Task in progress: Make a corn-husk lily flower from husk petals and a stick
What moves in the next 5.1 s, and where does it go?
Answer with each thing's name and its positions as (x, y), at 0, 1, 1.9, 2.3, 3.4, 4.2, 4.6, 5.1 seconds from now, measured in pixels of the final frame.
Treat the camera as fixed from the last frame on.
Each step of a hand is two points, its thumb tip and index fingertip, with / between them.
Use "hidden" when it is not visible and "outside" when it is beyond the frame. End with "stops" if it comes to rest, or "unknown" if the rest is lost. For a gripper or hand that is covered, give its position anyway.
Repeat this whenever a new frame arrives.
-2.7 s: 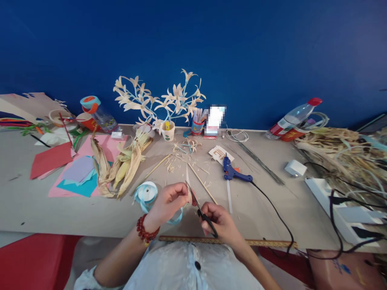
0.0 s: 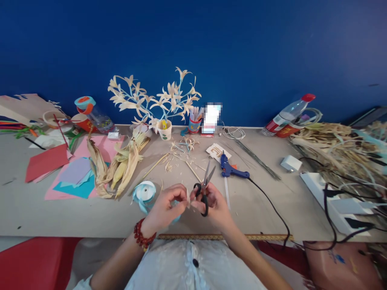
black-handled scissors: (204, 187) (207, 183) (199, 206) (199, 207) (200, 209) (200, 210) (201, 210) (206, 209)
small corn-husk petal: (188, 201) (191, 191) (182, 183) (182, 183) (182, 186) (183, 190) stops
left hand: (187, 201)/(185, 207) (190, 189)/(190, 193) (185, 184)/(186, 187) (186, 185)/(186, 189) (186, 188)/(187, 191) (189, 191)/(190, 194) (187, 193)/(189, 194) (184, 191)/(181, 197)
right hand: (191, 204)/(200, 194) (194, 191)/(201, 187) (199, 218)/(203, 212) (198, 218)/(204, 213) (198, 222)/(209, 218) (198, 222)/(210, 218) (198, 223)/(211, 218) (198, 217)/(212, 217)

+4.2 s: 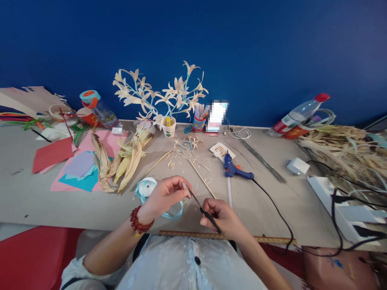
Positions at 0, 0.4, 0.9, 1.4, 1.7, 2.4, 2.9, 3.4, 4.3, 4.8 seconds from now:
black-handled scissors: (202, 209) (203, 209) (208, 208) (201, 211) (200, 213) (202, 220) stops
small corn-husk petal: (186, 188) (185, 190) (183, 188) (185, 189) (186, 188) (198, 197) (196, 194) (200, 191) (206, 192) (205, 193)
left hand: (192, 190)/(193, 193) (190, 192)/(192, 193) (187, 190)/(184, 195) (187, 188)/(186, 194) (189, 190)/(188, 196) (190, 199)/(199, 196) (192, 194)/(196, 196) (197, 193)/(201, 197) (199, 196)/(205, 196) (199, 195)/(203, 198)
right hand: (200, 222)/(212, 218) (200, 222)/(213, 218) (200, 216)/(213, 217) (208, 220)/(210, 209) (203, 218)/(207, 209) (201, 197)/(206, 204) (201, 198)/(198, 198) (204, 193)/(204, 197) (210, 194)/(209, 198) (210, 195)/(210, 199)

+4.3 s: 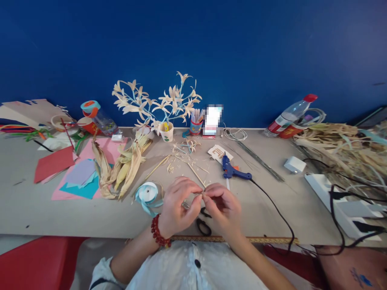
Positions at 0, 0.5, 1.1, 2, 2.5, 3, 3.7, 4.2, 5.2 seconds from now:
small corn-husk petal: (203, 193) (202, 194) (200, 192) (201, 193) (201, 194) (200, 195) (206, 193) (216, 196) (202, 196)
left hand: (197, 197)/(202, 196) (197, 197)/(201, 199) (195, 195)/(201, 196) (192, 196)/(197, 200) (193, 195)/(197, 200) (193, 196)/(196, 200) (194, 195)/(198, 200) (191, 197)/(198, 196) (194, 192)/(191, 198)
right hand: (206, 195)/(206, 199) (207, 195)/(207, 199) (204, 198)/(204, 192) (209, 193)/(207, 196) (209, 193)/(206, 197) (206, 195)/(205, 200) (211, 199)/(208, 194) (224, 191)/(220, 193) (209, 198)/(208, 190)

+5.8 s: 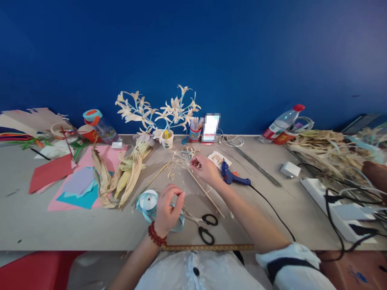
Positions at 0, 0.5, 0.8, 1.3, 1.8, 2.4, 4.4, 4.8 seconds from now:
large corn husk: (133, 179) (133, 179) (133, 179) (133, 179) (133, 179) (133, 172) (186, 185) (173, 195)
left hand: (181, 194)/(183, 197) (182, 197)/(184, 199) (180, 197)/(182, 199) (187, 198)/(192, 197) (150, 189)/(151, 179) (154, 180)/(152, 179) (186, 195)/(188, 190) (165, 183)/(169, 189)
right hand: (193, 166)/(191, 165) (186, 161)/(185, 160) (193, 163)/(194, 166) (195, 214)/(184, 200) (222, 199)/(228, 211) (205, 219)/(206, 225) (198, 202)/(197, 214) (217, 188)/(214, 197)

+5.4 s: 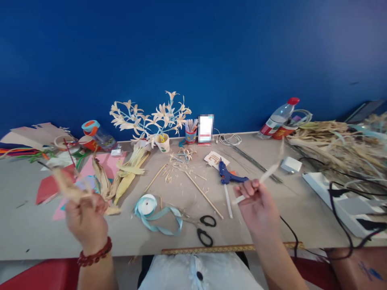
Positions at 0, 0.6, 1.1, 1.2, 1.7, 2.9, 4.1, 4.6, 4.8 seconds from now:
large corn husk: (74, 193) (135, 195) stops
long narrow corn-husk strip: (264, 177) (214, 184) (210, 195) (209, 193) (206, 194) (196, 192) (231, 180) (215, 189) (204, 186)
left hand: (98, 191)/(104, 195) (204, 211)/(204, 208) (199, 206)/(200, 209) (196, 204)/(200, 209) (196, 204)/(196, 215) (192, 204)/(191, 212) (138, 188)/(134, 183) (196, 205)/(195, 210) (190, 202)/(188, 207)
right hand: (255, 183)/(251, 191) (207, 192)/(210, 194) (204, 201)/(204, 196) (203, 199)/(203, 197) (200, 202)/(202, 209) (197, 208)/(201, 211) (221, 190)/(225, 198) (201, 198)/(203, 208) (205, 194)/(203, 196)

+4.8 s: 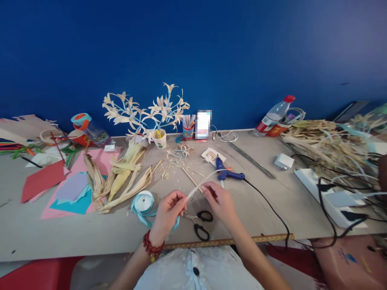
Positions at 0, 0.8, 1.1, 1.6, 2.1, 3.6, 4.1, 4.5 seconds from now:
long narrow corn-husk strip: (203, 182) (200, 184) (204, 185) (199, 186) (207, 195) (207, 193) (209, 189) (214, 199)
wooden stick: (192, 180) (187, 187) (178, 190) (180, 194) (199, 193) (191, 187) (192, 183) (203, 184)
left hand: (188, 198)/(186, 204) (188, 198)/(187, 202) (188, 201)/(189, 206) (188, 206)/(188, 212) (187, 203)/(186, 210) (183, 205)/(183, 210) (190, 205)/(190, 203) (191, 205)/(192, 207)
right hand: (203, 190)/(201, 192) (200, 199)/(197, 201) (191, 200)/(194, 210) (192, 203)/(197, 219) (204, 200)/(204, 220) (200, 201)/(199, 218) (198, 199)/(201, 214) (197, 204)/(196, 205)

